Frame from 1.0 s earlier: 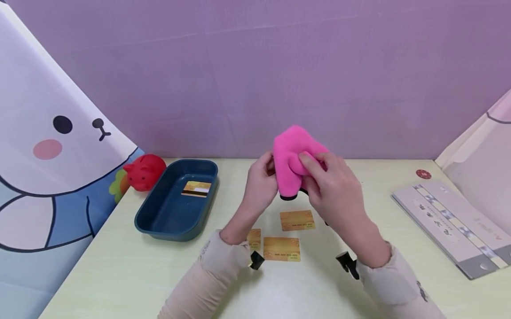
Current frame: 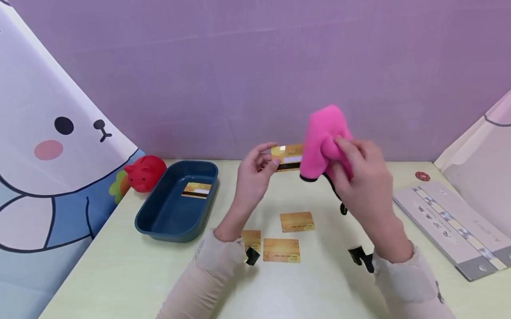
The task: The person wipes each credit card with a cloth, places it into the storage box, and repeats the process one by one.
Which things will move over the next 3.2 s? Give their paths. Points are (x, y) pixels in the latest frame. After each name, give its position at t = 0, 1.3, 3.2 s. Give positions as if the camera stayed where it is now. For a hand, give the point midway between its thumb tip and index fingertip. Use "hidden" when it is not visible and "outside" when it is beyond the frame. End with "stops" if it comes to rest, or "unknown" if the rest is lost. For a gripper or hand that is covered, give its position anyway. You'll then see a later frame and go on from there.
pink cloth with black trim: (324, 142) (334, 144) hidden
gold credit card: (290, 158) (294, 159) (197, 189)
right hand: (334, 149) (344, 149) unknown

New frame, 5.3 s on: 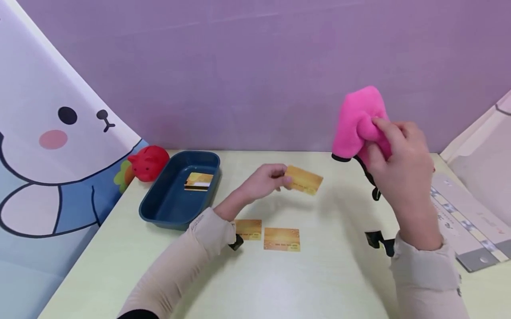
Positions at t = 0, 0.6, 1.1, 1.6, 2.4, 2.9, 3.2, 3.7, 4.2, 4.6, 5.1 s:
pink cloth with black trim: (359, 122) (347, 126) (294, 152) (310, 146) (297, 151) (300, 154) (316, 147) (341, 136) (355, 129) (351, 127) (299, 149)
gold credit card: (303, 180) (297, 152) (291, 153) (284, 154) hidden hidden (288, 155) (290, 146) stops
left hand: (292, 180) (284, 145) (285, 151) (281, 147) (285, 155) (285, 155) (280, 148) (277, 145) (275, 148) (275, 143) (283, 148)
right hand: (373, 129) (358, 134) (297, 161) (318, 152) (305, 157) (308, 160) (327, 151) (352, 141) (369, 133) (362, 133) (306, 157)

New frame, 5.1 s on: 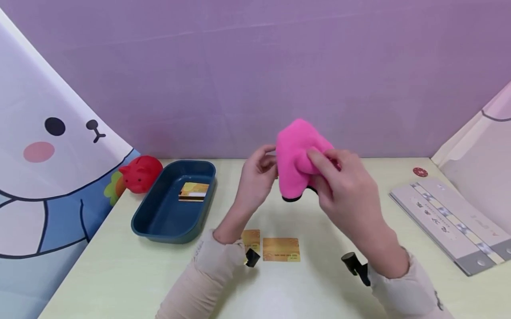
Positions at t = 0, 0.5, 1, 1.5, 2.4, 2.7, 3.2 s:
pink cloth with black trim: (299, 156) (299, 158) (341, 142) (297, 159) (317, 151) (332, 147) hidden
gold credit card: (289, 153) (291, 154) (293, 155) (292, 158) (291, 163) (297, 163) hidden
right hand: (306, 165) (306, 165) (351, 146) (306, 165) (328, 156) (343, 149) unknown

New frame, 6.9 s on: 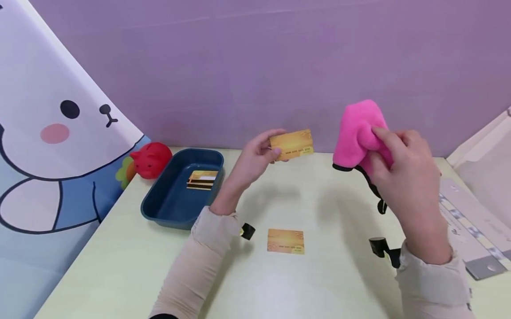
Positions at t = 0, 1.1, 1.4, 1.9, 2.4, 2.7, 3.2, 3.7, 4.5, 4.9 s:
pink cloth with black trim: (359, 135) (309, 148) (336, 137) (338, 134) (302, 154) (316, 148) (349, 135) (359, 131) (357, 129) (307, 149)
gold credit card: (291, 144) (296, 146) (297, 147) (299, 147) (295, 152) (293, 155) (299, 148) (299, 145) (303, 148) (297, 151)
left hand: (282, 140) (293, 151) (286, 141) (285, 142) (292, 151) (293, 149) (282, 141) (286, 147) (288, 143) (292, 149)
right hand: (374, 138) (317, 154) (345, 142) (346, 141) (306, 161) (323, 154) (358, 140) (370, 135) (367, 136) (315, 156)

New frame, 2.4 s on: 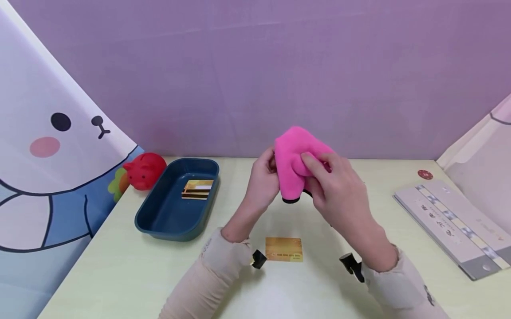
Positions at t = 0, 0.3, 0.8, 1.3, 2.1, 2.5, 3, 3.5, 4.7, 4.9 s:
pink cloth with black trim: (298, 160) (311, 154) (343, 141) (352, 136) (350, 135) (302, 156) (308, 154) (343, 141) (314, 156) (327, 152)
left hand: (288, 157) (288, 156) (277, 148) (281, 153) (283, 150) (287, 156) (288, 159) (274, 150) (290, 161) (287, 159)
right hand: (302, 167) (319, 160) (352, 145) (363, 140) (360, 141) (310, 162) (316, 161) (351, 147) (324, 162) (338, 155)

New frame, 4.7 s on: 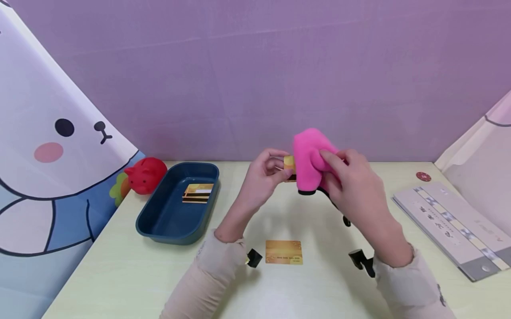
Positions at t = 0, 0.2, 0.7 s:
pink cloth with black trim: (312, 159) (325, 155) (343, 148)
gold credit card: (290, 167) (296, 165) (280, 152)
left hand: (289, 164) (286, 162) (265, 149)
right hand: (321, 164) (335, 158) (352, 152)

